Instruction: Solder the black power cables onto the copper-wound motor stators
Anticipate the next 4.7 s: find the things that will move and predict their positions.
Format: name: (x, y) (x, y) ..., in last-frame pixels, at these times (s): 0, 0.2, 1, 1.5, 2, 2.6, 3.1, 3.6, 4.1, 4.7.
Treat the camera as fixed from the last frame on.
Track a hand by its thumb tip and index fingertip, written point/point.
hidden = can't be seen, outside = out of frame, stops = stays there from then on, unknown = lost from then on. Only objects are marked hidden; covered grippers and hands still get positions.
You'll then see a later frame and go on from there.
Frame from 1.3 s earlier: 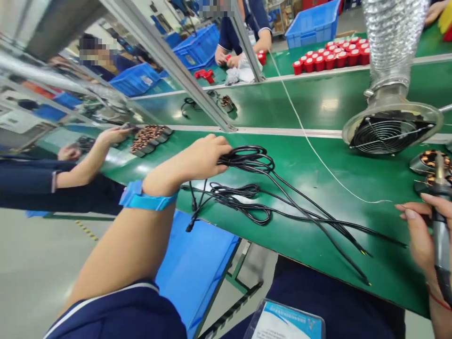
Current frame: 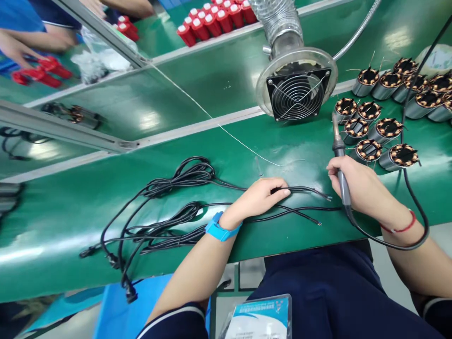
soldering iron: (341, 168) (333, 184) (332, 155) (326, 160) (310, 163) (406, 158) (351, 171) (318, 171) (323, 161) (328, 159)
bunch of black power cables: (189, 176) (187, 178) (182, 179) (181, 180) (181, 178) (186, 176) stops
copper-wound motor stator: (366, 153) (366, 153) (366, 153) (366, 153) (366, 153) (363, 153) (340, 164) (309, 175) (312, 171) (316, 168)
thin silver solder wire: (222, 129) (222, 129) (222, 129) (222, 129) (222, 129) (222, 129) (200, 132) (198, 129) (205, 133) (206, 130)
left hand: (290, 190)/(284, 197) (285, 184)/(280, 196) (271, 176)/(263, 191) (273, 178)/(264, 192) (277, 178)/(270, 190) (265, 152)/(264, 141) (294, 158)/(293, 161) (298, 175)/(293, 186) (304, 172)/(297, 179) (304, 179)/(303, 186)
right hand: (333, 177)/(324, 171) (330, 192)/(322, 189) (299, 154)/(308, 129) (293, 154)/(304, 131) (285, 169)/(293, 146) (372, 168)/(382, 144) (331, 175)/(334, 163) (316, 185)/(301, 169) (309, 182)/(306, 159) (308, 176)/(311, 152)

